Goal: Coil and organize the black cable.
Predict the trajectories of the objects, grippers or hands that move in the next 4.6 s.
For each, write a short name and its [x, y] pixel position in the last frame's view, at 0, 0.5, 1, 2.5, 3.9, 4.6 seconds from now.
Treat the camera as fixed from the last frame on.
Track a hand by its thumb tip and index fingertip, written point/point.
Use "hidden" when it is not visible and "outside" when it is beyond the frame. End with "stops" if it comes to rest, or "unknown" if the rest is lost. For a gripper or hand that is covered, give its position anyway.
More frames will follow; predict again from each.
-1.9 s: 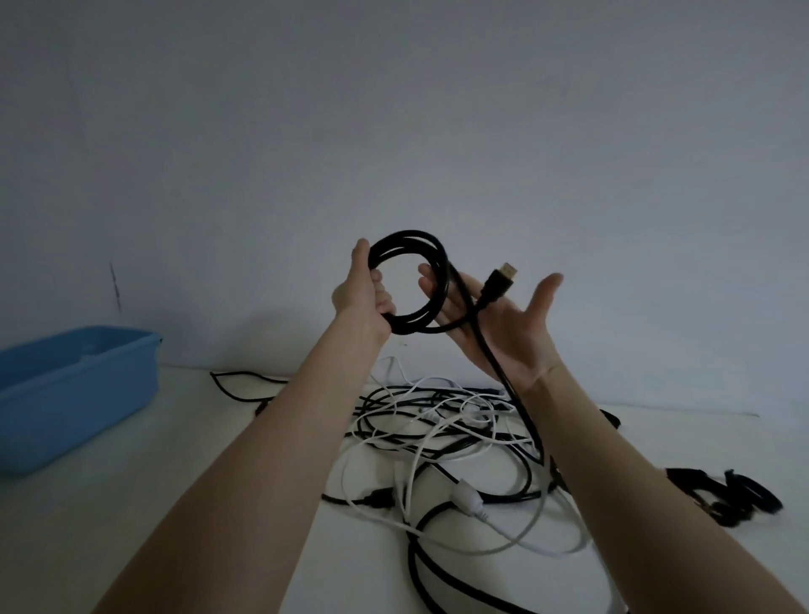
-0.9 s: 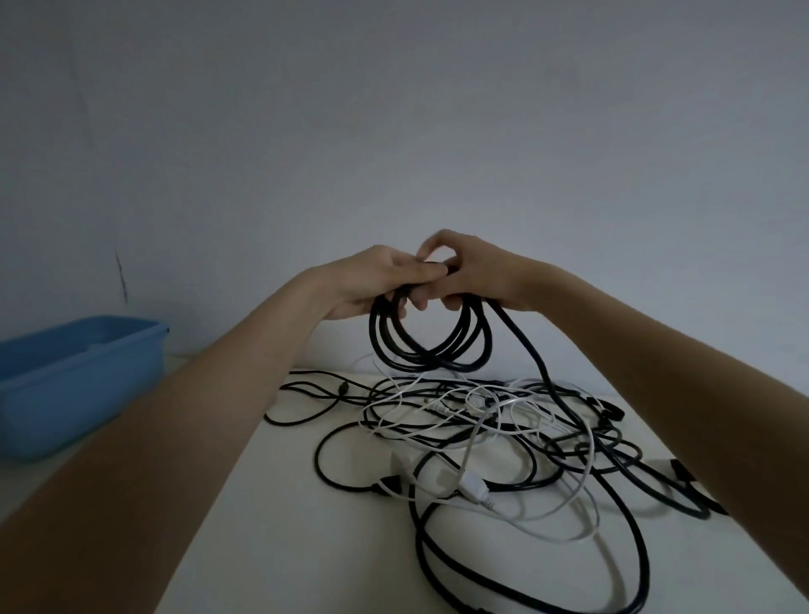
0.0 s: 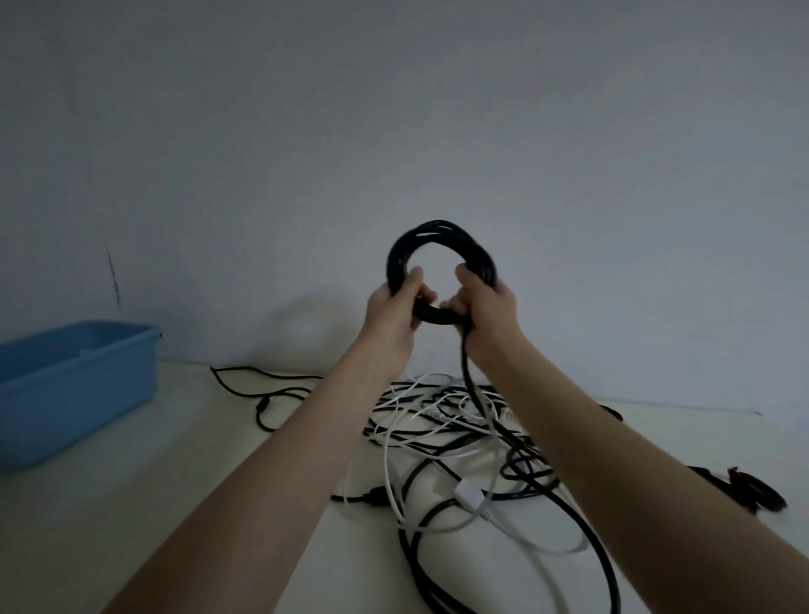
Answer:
black HDMI cable: [441, 273] [443, 328] [418, 265] [434, 264] [435, 221] [456, 312]
left hand: [422, 274]/[426, 285] [450, 268]/[449, 293] [373, 227]/[394, 242] [394, 232]/[409, 258] [381, 204]/[398, 223] [451, 257]/[450, 283]
right hand: [453, 273]/[460, 274] [440, 295]/[444, 275] [477, 246]/[435, 268] [443, 265]/[450, 272] [453, 237]/[457, 251] [445, 284]/[450, 277]

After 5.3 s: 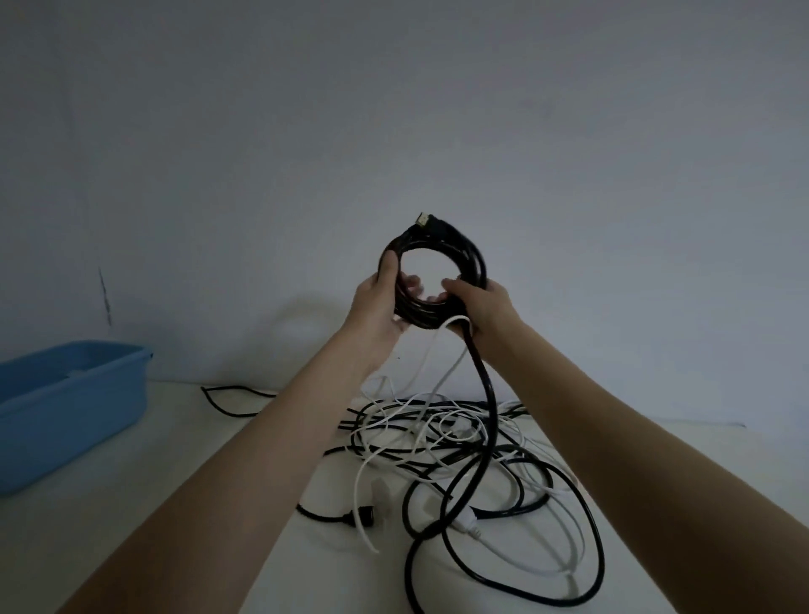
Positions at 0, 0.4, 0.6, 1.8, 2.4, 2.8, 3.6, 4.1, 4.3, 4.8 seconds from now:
black HDMI cable: [434, 275] [477, 217] [489, 218] [494, 321] [469, 327] [467, 293] [466, 274] [452, 305] [458, 302] [471, 313]
white charger cable: [411, 424] [374, 421] [347, 417] [398, 465] stops
left hand: [395, 252]/[414, 277] [468, 361]/[474, 357] [377, 380]/[364, 388] [496, 310]/[486, 268] [449, 312]/[437, 295] [454, 291]/[448, 301] [462, 282]/[448, 268] [442, 275]/[437, 287] [443, 271]/[439, 285] [458, 296]/[458, 298]
right hand: [442, 283]/[443, 278] [516, 208]/[512, 199] [541, 193]/[531, 173] [474, 285]/[469, 257] [481, 320]/[478, 305] [480, 279]/[490, 291] [484, 273]/[487, 267] [468, 292]/[477, 279] [467, 298]/[465, 302] [474, 298]/[482, 296]

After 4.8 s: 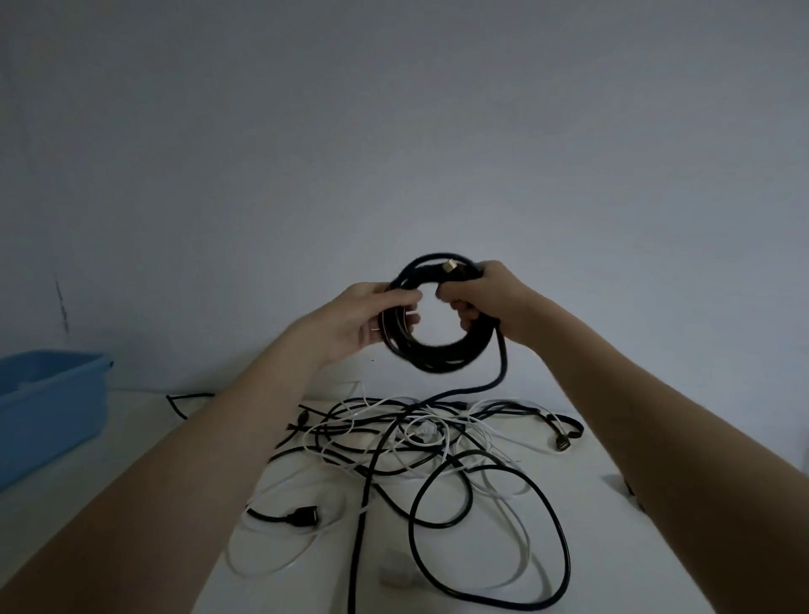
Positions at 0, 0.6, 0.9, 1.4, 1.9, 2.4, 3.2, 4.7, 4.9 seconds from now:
black HDMI cable: [437, 314] [431, 286] [424, 266] [436, 329] [420, 298] [439, 298] [449, 272] [439, 255] [438, 270]
left hand: [424, 297]/[423, 299] [410, 237]/[408, 267] [389, 243]/[400, 274] [455, 264]/[449, 287] [413, 221]/[409, 249] [417, 232]/[426, 268] [435, 225]/[426, 248] [416, 193]/[419, 231] [400, 224]/[420, 257]
right hand: [440, 299]/[447, 296] [440, 289]/[442, 293] [430, 283]/[436, 282] [447, 302]/[446, 284] [421, 276]/[420, 258] [453, 275]/[455, 277] [456, 268]/[453, 257] [451, 261]/[452, 253] [454, 266]/[459, 266]

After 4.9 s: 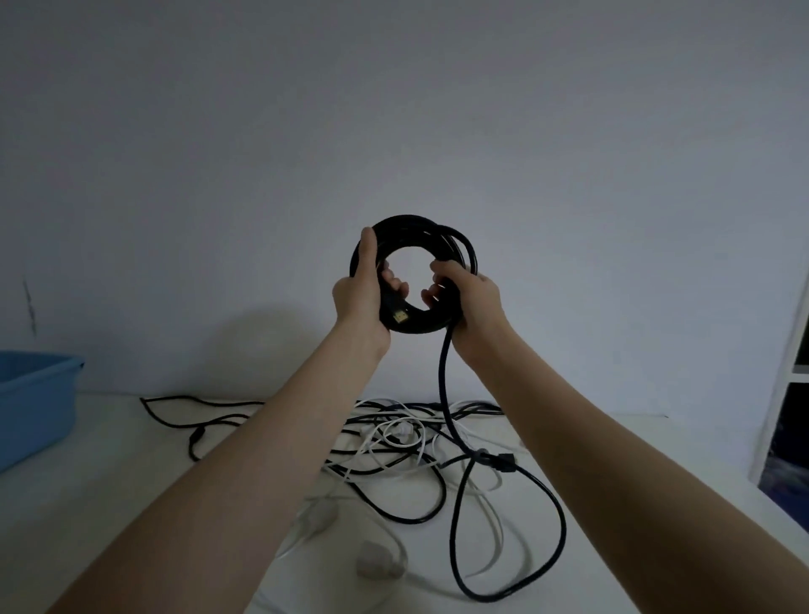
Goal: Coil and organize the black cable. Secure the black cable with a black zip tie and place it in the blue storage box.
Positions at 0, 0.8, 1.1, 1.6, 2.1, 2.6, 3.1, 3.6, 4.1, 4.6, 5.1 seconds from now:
black HDMI cable: [413, 273] [381, 297] [373, 265] [381, 266] [427, 275] [494, 376] [559, 355] [559, 390] [518, 370] [485, 376] [477, 399]
black strap tie: hidden hidden hidden hidden hidden hidden [645, 488] [645, 488] [645, 488] [559, 433] [563, 329]
left hand: [377, 229]/[396, 261] [406, 253]/[381, 272] [361, 214]/[349, 239] [357, 252]/[376, 274] [434, 330]/[440, 337] [504, 333]/[484, 345] [555, 302]/[550, 324] [580, 341]/[565, 359] [538, 329]/[521, 343] [508, 340]/[491, 349] [506, 359]/[488, 370]
right hand: [429, 270]/[433, 271] [395, 292]/[394, 284] [400, 246]/[385, 261] [386, 265]/[390, 268] [437, 274]/[450, 272] [484, 361]/[483, 348] [570, 343]/[588, 347] [621, 395]/[621, 404] [604, 428]/[617, 426] [569, 442]/[554, 427] [542, 309]/[545, 317]

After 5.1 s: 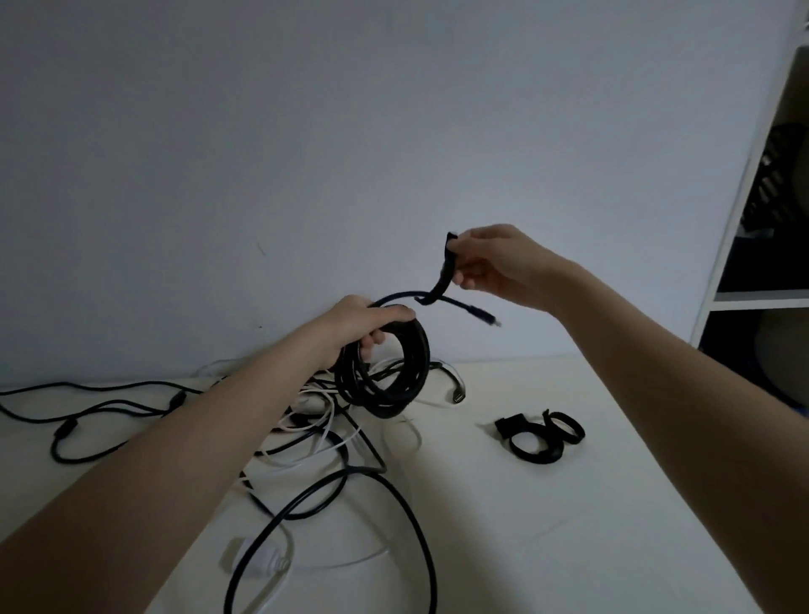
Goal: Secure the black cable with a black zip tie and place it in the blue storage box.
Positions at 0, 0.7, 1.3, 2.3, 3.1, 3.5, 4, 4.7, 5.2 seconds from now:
black HDMI cable: [383, 360] [408, 353] [403, 348] [395, 359] [412, 334] [384, 333] [379, 352] [347, 386] [424, 363]
black strap tie: [445, 272] [429, 288] [426, 309] [415, 332] [435, 277] [413, 241] [403, 315] [357, 310] [525, 418]
left hand: [414, 311]/[397, 326] [431, 298]/[422, 318] [422, 319]/[418, 310] [393, 348]/[385, 335] [437, 308]/[413, 304] [403, 302]/[385, 299] [396, 323]/[380, 311] [366, 355]/[341, 347] [426, 338]/[419, 339]
right hand: [447, 250]/[448, 260] [432, 261]/[435, 266] [430, 282]/[415, 299] [427, 292]/[420, 310] [439, 244]/[445, 270] [398, 254]/[380, 267] [396, 279]/[373, 316] [356, 318]/[367, 326] [511, 413]/[529, 418]

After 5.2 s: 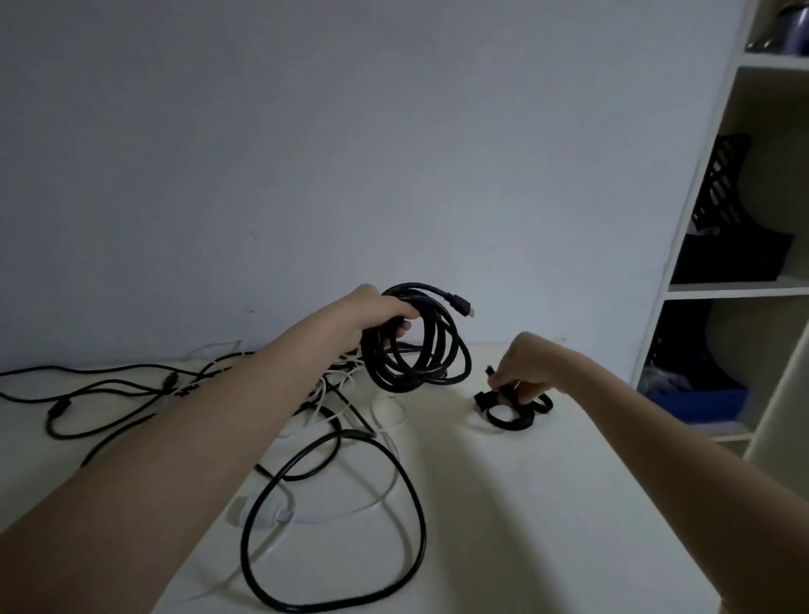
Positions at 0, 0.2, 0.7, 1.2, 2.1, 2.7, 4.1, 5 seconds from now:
black HDMI cable: [413, 339] [427, 338] [427, 339] [439, 350] [394, 351] [376, 367] [376, 355] [384, 346]
black strap tie: [502, 386] [464, 442] stops
black strap tie: [538, 403] [538, 403] [523, 340] [465, 292] [419, 281] [394, 301] [377, 271] [395, 255]
left hand: [415, 317]/[409, 318] [427, 317]/[423, 315] [423, 319]/[420, 320] [448, 320]/[439, 329] [412, 325]/[400, 326] [402, 340]/[386, 316] [384, 302]/[393, 316] [381, 286]/[391, 287]
right hand: [490, 385]/[505, 389] [494, 382]/[514, 384] [509, 339]/[510, 342] [452, 280]/[447, 288] [413, 287]/[406, 304] [393, 315]/[380, 331] [387, 277]/[378, 275] [406, 249]/[394, 251]

